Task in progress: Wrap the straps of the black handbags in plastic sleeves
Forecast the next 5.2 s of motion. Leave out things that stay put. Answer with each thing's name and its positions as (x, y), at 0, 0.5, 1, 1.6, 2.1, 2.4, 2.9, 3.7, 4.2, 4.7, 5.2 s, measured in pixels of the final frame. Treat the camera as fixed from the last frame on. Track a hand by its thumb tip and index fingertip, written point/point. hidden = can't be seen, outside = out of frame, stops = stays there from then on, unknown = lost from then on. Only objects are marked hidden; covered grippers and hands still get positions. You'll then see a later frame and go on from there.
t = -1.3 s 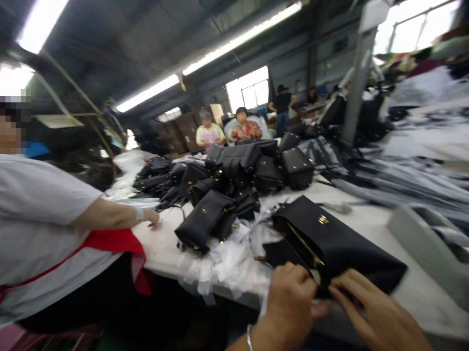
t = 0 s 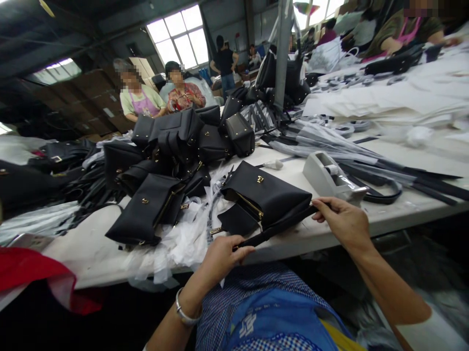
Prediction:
small white glue bottle: (274, 165) (274, 165) (274, 165) (274, 165) (274, 165) (274, 165) (271, 162) (321, 242) (303, 257) (301, 256) (301, 252)
left hand: (253, 248)/(245, 258) (274, 247)/(266, 244) (269, 247)/(266, 245) (275, 239)/(269, 244) (273, 239)/(267, 238) (272, 240)/(267, 243) (270, 242)/(266, 245) (275, 238)/(271, 239) (275, 238)/(272, 239) (274, 239)/(275, 239) (275, 240)/(276, 242)
right hand: (312, 199)/(313, 201) (309, 226)/(309, 224) (282, 241)/(282, 242) (281, 235)/(282, 240) (279, 237)/(278, 240) (278, 242)/(280, 250) (269, 161)/(269, 159) (312, 242)/(310, 227) (291, 258)/(287, 242) (288, 253)/(283, 242) (287, 248)/(283, 241)

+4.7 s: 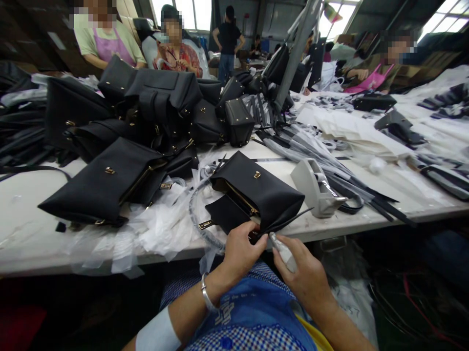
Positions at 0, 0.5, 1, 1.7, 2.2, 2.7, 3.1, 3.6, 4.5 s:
small white glue bottle: (284, 253) (285, 248) (282, 236) (285, 242) (288, 223) (285, 222) (282, 222) (282, 224) (294, 233)
left hand: (266, 235)/(265, 235) (267, 236)/(266, 238) (260, 226)/(257, 225) (264, 228)/(263, 227) (267, 229)/(264, 227) (270, 228)/(264, 228) (270, 228)/(262, 228) (266, 230)/(261, 223) (265, 229)/(261, 223)
right hand: (278, 250)/(274, 238) (278, 244)/(274, 237) (278, 233)/(273, 230) (279, 241)/(277, 228) (276, 225)/(280, 210) (278, 222)/(280, 210) (275, 224)/(279, 212) (275, 224)/(279, 212) (284, 233)/(288, 215)

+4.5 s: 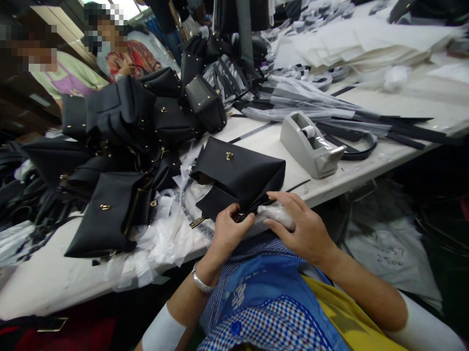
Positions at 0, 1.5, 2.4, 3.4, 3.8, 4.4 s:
black handbag with wrapped handle: (238, 175) (234, 179) (230, 180) (249, 187) (249, 188) (249, 193)
small white glue bottle: (277, 214) (280, 158) hidden hidden hidden hidden
left hand: (253, 214)/(250, 209) (250, 237)/(244, 209) (151, 194)/(183, 187) (241, 112)/(249, 120) (233, 142)/(234, 128) (219, 143)/(223, 144)
right hand: (267, 216)/(266, 196) (272, 166)/(274, 141) (199, 190)/(201, 191) (233, 142)/(230, 166) (246, 157)/(243, 152) (248, 132)/(236, 134)

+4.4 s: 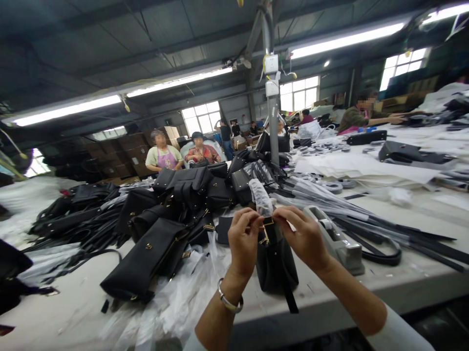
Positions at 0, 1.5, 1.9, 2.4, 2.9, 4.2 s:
black handbag with wrapped handle: (276, 261) (266, 215) (264, 246) (265, 251) (263, 244) (260, 248)
left hand: (262, 218)/(263, 219) (221, 244)/(211, 225) (257, 274)/(256, 268) (233, 266)/(241, 262) (239, 265)/(238, 263) (236, 314)/(231, 311)
right hand: (278, 216)/(271, 216) (251, 124)/(269, 147) (234, 176)/(240, 180) (271, 284)/(275, 286) (260, 284)/(259, 284) (254, 277)/(252, 276)

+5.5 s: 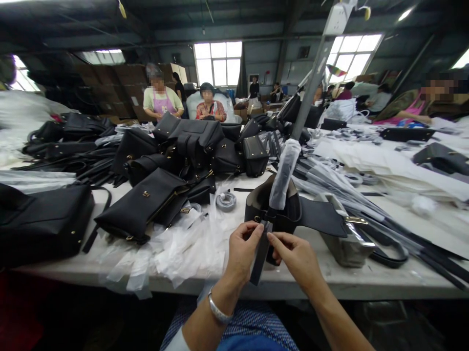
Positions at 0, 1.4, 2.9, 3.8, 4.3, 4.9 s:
black handbag with wrapped handle: (273, 213) (267, 221) (268, 222) (267, 218) (265, 222) (260, 223)
clear plastic sleeve: (260, 253) (256, 265) (258, 246) (258, 251) (266, 257) (259, 255)
left hand: (262, 225)/(262, 225) (253, 247)/(259, 254) (259, 254)/(258, 248) (257, 255)/(260, 267) (266, 260)/(270, 274) (259, 258)/(260, 276)
right hand: (268, 235)/(266, 239) (264, 241)/(262, 250) (357, 267)/(358, 270) (264, 251)/(262, 254) (259, 250)/(261, 252) (258, 255)/(248, 252)

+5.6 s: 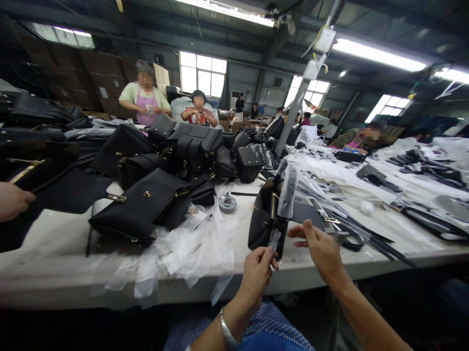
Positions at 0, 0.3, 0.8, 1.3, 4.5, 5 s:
black handbag with wrapped handle: (268, 220) (271, 221) (305, 215) (282, 217) (300, 212) (292, 217)
clear plastic sleeve: (273, 242) (281, 246) (233, 196) hidden hidden hidden
clear plastic sleeve: hidden hidden hidden hidden (198, 240) (262, 265)
left hand: (273, 244)/(276, 256) (283, 251)/(286, 260) (244, 213)/(238, 199) (261, 239)/(266, 245) (226, 212)/(228, 217) (263, 254)/(260, 249)
right hand: (298, 219)/(288, 228) (299, 157)/(289, 169) (326, 113)/(324, 123) (304, 163)/(306, 157) (322, 231)/(321, 235) (287, 242)/(277, 242)

